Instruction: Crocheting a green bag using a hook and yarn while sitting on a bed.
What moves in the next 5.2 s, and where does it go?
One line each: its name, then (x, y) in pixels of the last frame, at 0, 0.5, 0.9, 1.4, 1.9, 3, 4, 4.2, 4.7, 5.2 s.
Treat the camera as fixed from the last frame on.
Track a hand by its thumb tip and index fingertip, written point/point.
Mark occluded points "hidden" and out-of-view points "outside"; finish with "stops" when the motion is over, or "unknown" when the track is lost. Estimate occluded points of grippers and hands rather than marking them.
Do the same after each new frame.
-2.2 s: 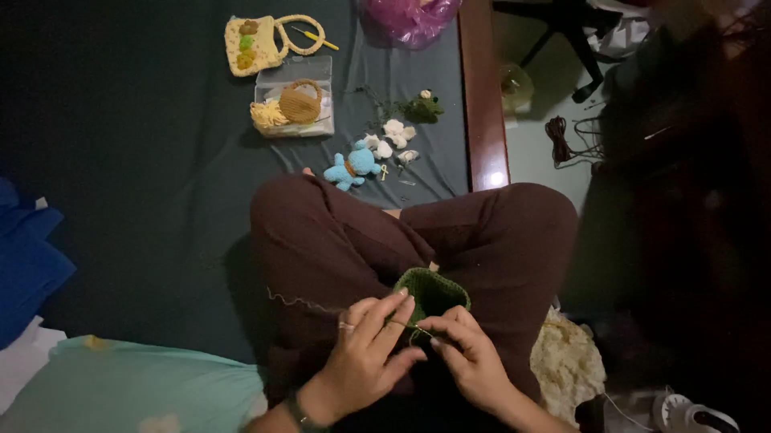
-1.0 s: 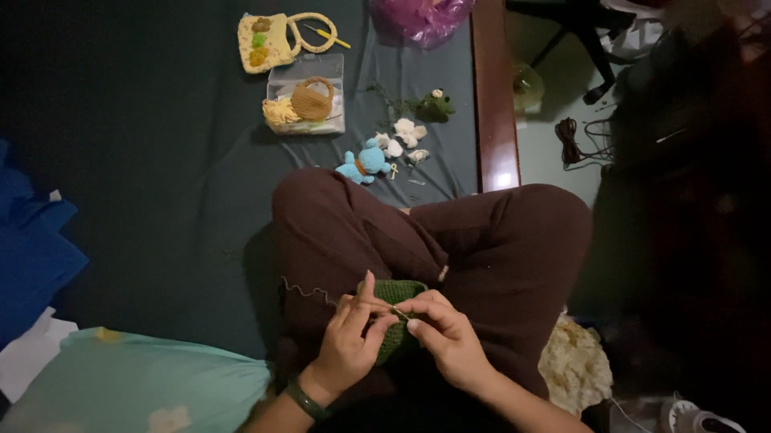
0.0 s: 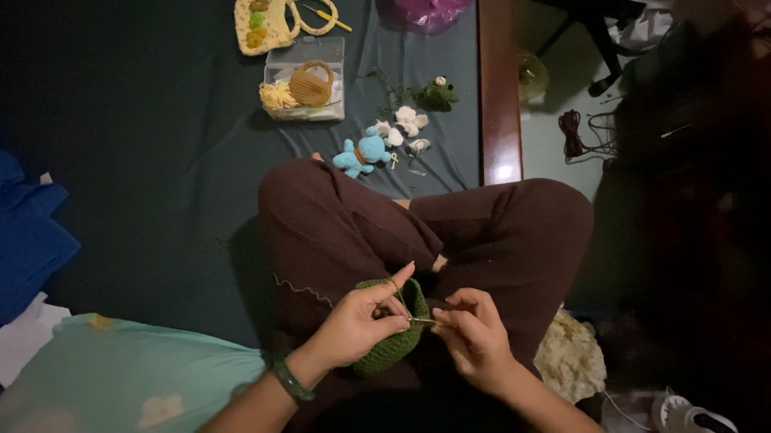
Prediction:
green crocheted bag: (393, 330) (396, 324) (397, 324) (396, 308) (399, 308) (400, 308) (391, 313) (389, 314) (384, 320) (383, 318)
yellow-handled crochet hook: (434, 322) (445, 323) (448, 327) (448, 326) (457, 330) (453, 340) (423, 324) (413, 319) stops
left hand: (409, 321)/(404, 327) (416, 324)/(406, 334) (420, 323)/(412, 337) (430, 337)/(412, 336) (425, 348)/(444, 295) (426, 353)/(449, 301) (386, 320)/(416, 289) (384, 317)/(411, 282) (371, 324)/(377, 328) (383, 322)/(383, 324)
right hand: (438, 326)/(437, 315) (453, 321)/(449, 313) (464, 325)/(446, 322) (453, 328)/(458, 323) (458, 330)/(459, 324) (457, 339)/(454, 343) (408, 339)/(403, 323) (405, 327)/(402, 326) (400, 327)/(407, 330) (398, 338)/(396, 321)

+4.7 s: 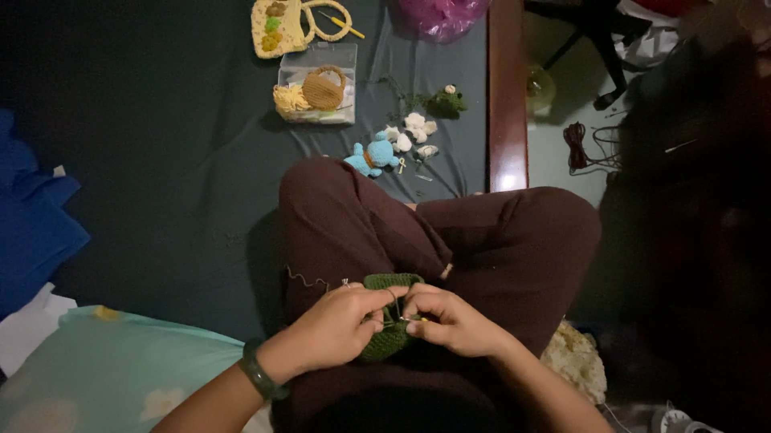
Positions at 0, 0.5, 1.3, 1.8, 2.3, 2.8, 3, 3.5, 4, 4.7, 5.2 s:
left hand: (377, 321)/(383, 325) (390, 319)/(389, 322) (363, 322)/(392, 283) (394, 311)/(410, 289) (376, 320)/(399, 289) (356, 314)/(394, 288) (360, 308)/(395, 276) (383, 291)/(403, 264) (391, 310)/(405, 271) (391, 322)/(400, 274) (395, 313)/(415, 285)
right hand: (406, 325)/(412, 328) (403, 336)/(401, 319) (405, 323)/(421, 323) (402, 326)/(414, 323) (401, 322)/(407, 315) (399, 323)/(401, 321) (399, 320)/(400, 318) (400, 321)/(401, 320) (401, 320)/(403, 319) (406, 314)/(414, 317) (407, 322)/(405, 314)

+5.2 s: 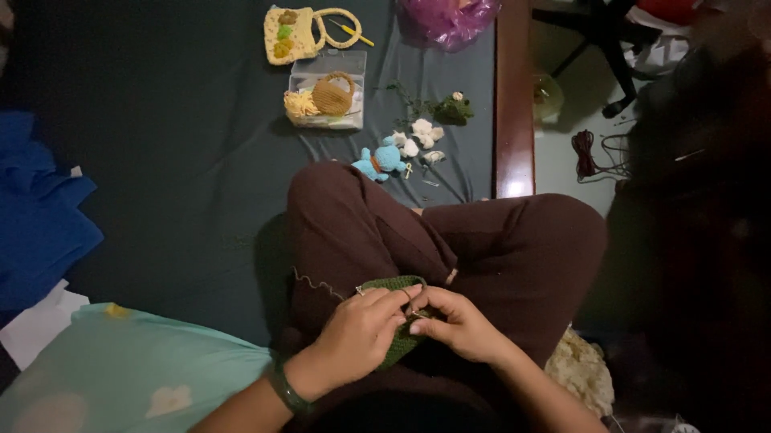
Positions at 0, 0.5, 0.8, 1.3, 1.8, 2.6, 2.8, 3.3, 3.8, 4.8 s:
green crocheted bag: (398, 320) (394, 320) (396, 324) (389, 324) (389, 325) (396, 332) (396, 331) (399, 329) (402, 320) (409, 265)
yellow-handled crochet hook: (422, 316) (416, 316) (423, 317) (421, 317) (423, 310) (431, 297) (432, 298) (431, 308) (435, 310) (434, 291)
green yarn strand: (320, 285) (321, 288) (318, 287) (301, 285) (298, 283) (320, 276) (320, 276) (321, 277) (323, 277) (329, 285)
left hand: (399, 317)/(419, 289) (400, 319)/(424, 275) (400, 320)/(405, 274) (376, 286)/(376, 301) (398, 331)/(387, 324) (415, 314)/(425, 281) (415, 310)/(426, 282) (418, 304)/(429, 294) (416, 302)/(427, 295) (425, 298)/(431, 276)
right hand: (410, 327)/(408, 318) (407, 323)/(406, 319) (413, 320)/(421, 321) (409, 321)/(416, 326) (408, 315)/(415, 315) (434, 305)/(428, 287) (437, 304)/(426, 288) (453, 310)/(431, 307) (449, 318)/(433, 308) (439, 305)/(429, 298)

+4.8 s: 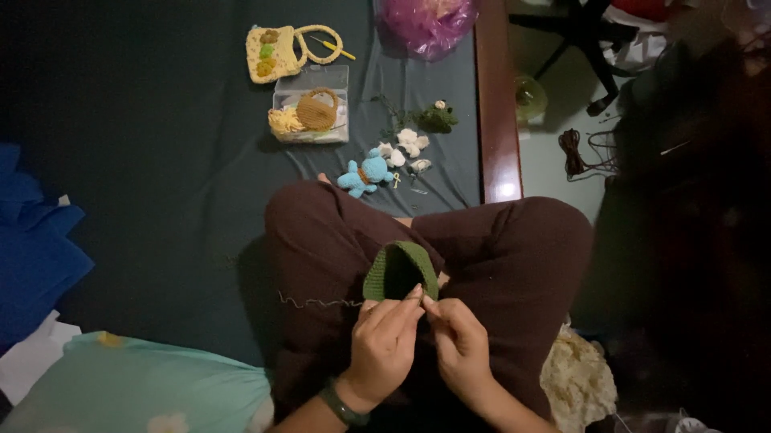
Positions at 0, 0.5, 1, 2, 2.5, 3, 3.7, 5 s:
green crocheted bag: (400, 277) (404, 274) (401, 310) (410, 312) (400, 325) (403, 311) (398, 320) (408, 300)
yellow-handled crochet hook: (426, 301) (419, 299) (445, 324) (439, 336) (429, 333) (432, 329) (428, 327) (435, 331)
left hand: (417, 309)/(421, 287) (413, 302)/(412, 280) (400, 315)/(417, 304) (418, 335)/(429, 327) (403, 332)/(418, 303) (408, 326)/(427, 302) (415, 322)/(417, 303) (422, 342)/(432, 305)
right hand: (432, 315)/(422, 308) (435, 314)/(426, 296) (463, 326)/(422, 319) (454, 337)/(431, 333) (446, 340)/(414, 331) (443, 335)/(420, 323) (436, 334)/(432, 315) (449, 338)/(446, 342)

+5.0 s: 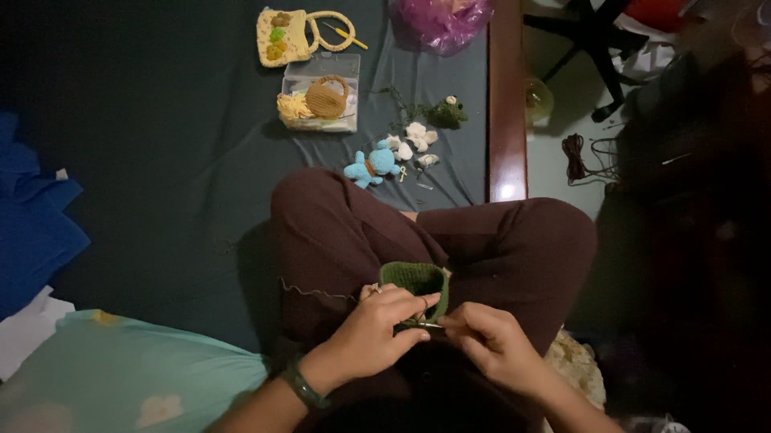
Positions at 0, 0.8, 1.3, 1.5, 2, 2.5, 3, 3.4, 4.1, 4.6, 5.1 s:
green crocheted bag: (414, 293) (419, 315) (419, 318) (417, 315) (417, 317) (415, 319) (390, 338) (393, 343) (392, 342) (396, 333) (398, 313)
yellow-handled crochet hook: (440, 326) (441, 330) (445, 343) (442, 333) (440, 334) (448, 329) (425, 317) (416, 319) (422, 329) (447, 332) (452, 339)
left hand: (426, 336)/(438, 299) (413, 350)/(444, 322) (411, 357)/(446, 331) (413, 350)/(446, 320) (419, 349)/(447, 330) (426, 352)/(441, 315) (400, 331)/(421, 299) (408, 341)/(423, 306) (396, 333)/(411, 330) (405, 334)/(420, 319) (412, 335)/(426, 316)
right hand: (454, 333)/(450, 337) (451, 332)/(442, 328) (460, 341)/(448, 346) (454, 334)/(446, 334) (457, 333)/(441, 329) (457, 328)/(454, 331) (431, 322)/(417, 306) (432, 327)/(413, 316) (438, 332)/(412, 329) (441, 339)/(421, 332) (447, 347)/(427, 332)

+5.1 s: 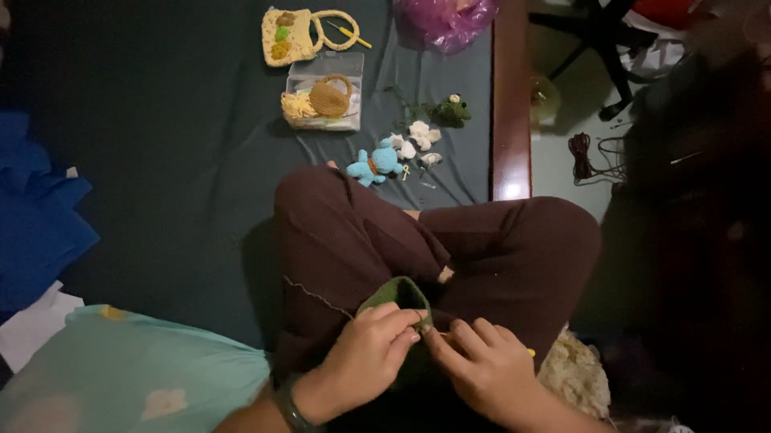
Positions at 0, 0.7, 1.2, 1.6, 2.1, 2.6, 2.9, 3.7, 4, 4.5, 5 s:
green crocheted bag: (399, 310) (408, 276) (390, 316) (389, 331) (399, 305) (403, 282) (400, 338) (396, 334) (411, 293) (408, 329) (400, 334)
yellow-handled crochet hook: (453, 337) (421, 304) (440, 320) (422, 323) (421, 325) (428, 317) (428, 316) (439, 332) (438, 321) (434, 327) (444, 325)
left hand: (412, 332)/(427, 313) (415, 307)/(415, 283) (399, 310)/(411, 317) (398, 318)/(406, 322) (402, 336)/(415, 308) (416, 315)/(419, 315) (412, 319)/(418, 298) (396, 330)/(430, 315) (419, 331)/(435, 304) (402, 340)/(432, 332) (412, 336)/(415, 333)
right hand: (447, 344)/(427, 329) (436, 321)/(429, 310) (448, 319)/(416, 312) (441, 327)/(412, 312) (443, 334)/(411, 316) (435, 319)/(426, 308) (443, 326)/(433, 315) (457, 334)/(441, 333) (448, 326)/(440, 321) (447, 336)/(436, 326) (449, 332)/(431, 316)

